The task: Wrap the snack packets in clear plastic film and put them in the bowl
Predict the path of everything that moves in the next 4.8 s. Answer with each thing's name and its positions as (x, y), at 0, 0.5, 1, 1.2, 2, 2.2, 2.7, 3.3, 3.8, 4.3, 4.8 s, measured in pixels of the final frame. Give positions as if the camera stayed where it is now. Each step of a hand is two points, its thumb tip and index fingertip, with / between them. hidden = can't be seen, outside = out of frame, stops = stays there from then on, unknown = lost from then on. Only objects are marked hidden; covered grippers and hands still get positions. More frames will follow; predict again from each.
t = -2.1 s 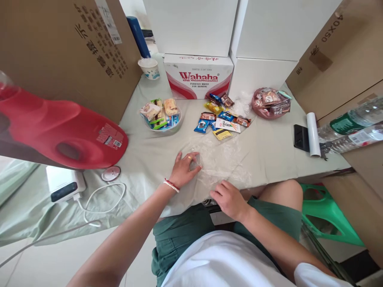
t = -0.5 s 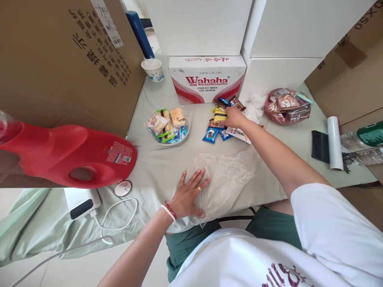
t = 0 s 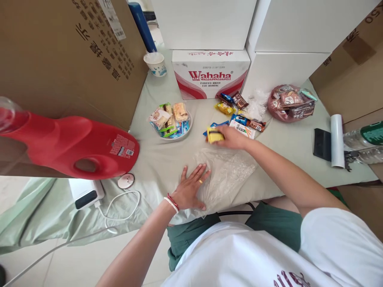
yellow snack packets: (215, 136) (221, 155) (226, 174) (226, 176) (227, 177) (229, 177) (229, 177) (229, 177) (229, 177) (229, 177) (217, 176)
clear plastic film sheet: (226, 174) (226, 174) (226, 174) (226, 174) (226, 174) (226, 174) (226, 178) (224, 172) (227, 176) (228, 175) (214, 171)

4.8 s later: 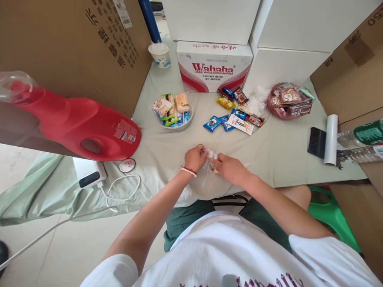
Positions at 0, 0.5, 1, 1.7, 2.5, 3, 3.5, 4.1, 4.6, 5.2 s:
yellow snack packets: (214, 167) (217, 164) (220, 161) (217, 155) hidden hidden (283, 90) stops
clear plastic film sheet: (211, 162) (227, 164) (228, 166) (217, 155) hidden hidden (283, 90) stops
clear plastic film sheet: hidden hidden hidden hidden hidden (253, 106) (253, 102) (232, 139) (225, 151) (236, 159)
left hand: (205, 152)/(205, 153) (220, 167)/(227, 163) (223, 177)/(229, 168) (188, 177)/(190, 172) (190, 175)/(193, 167) (190, 175)/(193, 167) (189, 176)/(192, 171) (212, 145)/(208, 141) (218, 149)/(213, 153) (223, 157)/(216, 162)
right hand: (216, 166)/(211, 161) (219, 181)/(214, 170) (238, 173)/(239, 176) (214, 164)/(214, 158) unknown

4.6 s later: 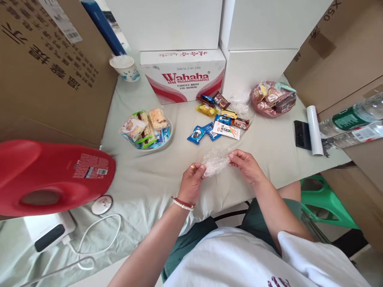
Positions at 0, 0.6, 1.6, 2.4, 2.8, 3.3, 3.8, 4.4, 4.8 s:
clear plastic film sheet: (215, 163) (228, 170) (209, 178) (207, 175) (213, 175) (219, 182) (221, 173) (220, 180) (220, 180)
left hand: (207, 165)/(202, 169) (213, 175)/(206, 180) (189, 162)/(188, 170) (179, 159)/(179, 166) (179, 166)/(179, 166) (204, 183)/(204, 167) (204, 182)/(200, 165) (204, 185)/(197, 166) (204, 190)/(196, 170)
right hand: (229, 155)/(231, 158) (230, 154)/(233, 159) (228, 186)/(222, 172) (220, 165)/(224, 166) (231, 164)/(234, 168) (229, 157)/(223, 157) (247, 151)/(247, 148) (257, 193)/(249, 189) (218, 152)/(214, 146)

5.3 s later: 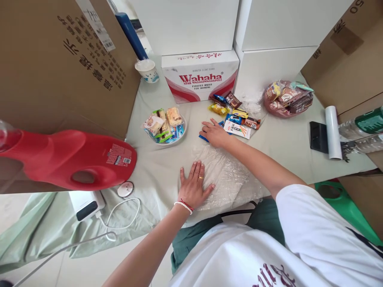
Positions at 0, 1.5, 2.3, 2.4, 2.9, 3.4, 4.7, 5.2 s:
blue snack packets: (205, 136) (218, 167) (224, 167) (224, 167) (223, 165) (219, 165) (222, 169) (223, 168)
clear plastic film sheet: (226, 175) (226, 175) (221, 176) (221, 176) (218, 170) (212, 170) (213, 163) (217, 162)
left hand: (212, 184)/(205, 164) (213, 183)/(202, 164) (188, 191)/(205, 176) (193, 199)/(209, 180) (196, 189)/(203, 174) (194, 176)/(199, 173) (219, 178)/(224, 169) (220, 173)/(225, 166)
right hand: (207, 136)/(199, 135) (219, 175)/(212, 158) (243, 181)/(237, 180) (243, 173)/(237, 174) (229, 172)/(227, 160) (220, 171)/(217, 158) (216, 158)/(217, 160) (222, 151)/(224, 149)

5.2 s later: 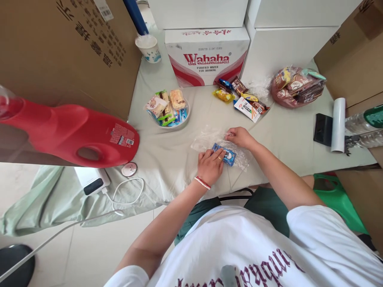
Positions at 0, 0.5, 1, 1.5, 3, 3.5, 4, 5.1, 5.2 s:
blue snack packets: (224, 155) (221, 149) (220, 150) (221, 152) (305, 91) (302, 93) (306, 91) stops
clear plastic film sheet: (219, 149) (215, 147) (220, 150) (226, 157) (305, 91) (301, 93) (306, 91) stops
clear plastic film sheet: hidden hidden hidden hidden (261, 87) (261, 87) (263, 89) (209, 140) (207, 139)
left hand: (222, 159)/(227, 152) (209, 158)/(215, 157) (210, 149)/(210, 148) (220, 165)/(228, 155) (192, 168)/(195, 163) (192, 168)/(195, 163) (192, 168)/(195, 163) (204, 137)/(201, 140) (200, 137)/(199, 140)
right hand: (225, 138)/(226, 137) (223, 162)/(211, 157) (219, 161)/(210, 162) (240, 161)/(241, 154) (322, 83)/(318, 82) (310, 87)/(306, 83) (269, 89)/(272, 85) (228, 140)/(227, 142) (234, 135)/(233, 135)

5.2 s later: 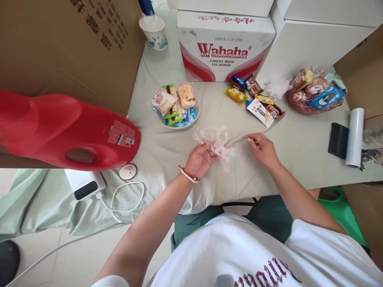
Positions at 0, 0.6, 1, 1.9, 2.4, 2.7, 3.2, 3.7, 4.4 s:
clear plastic film sheet: (217, 143) (220, 150) (218, 150) (219, 154) (225, 162) (224, 162) (230, 168) (229, 161) (228, 165)
left hand: (212, 143)/(209, 145) (210, 143)/(210, 144) (207, 146)/(212, 146) (213, 150)/(213, 152) (219, 165)/(214, 165) (208, 156)/(203, 161) (219, 157)/(211, 160) (210, 156)/(201, 146) (221, 177)/(217, 154)
right hand: (247, 141)/(244, 140) (261, 148)/(260, 138) (261, 149)/(260, 138) (244, 150)/(240, 152) (237, 170)/(235, 164) (240, 162)/(244, 159) (250, 158)/(254, 157) (253, 155)/(254, 158) (256, 156)/(256, 160)

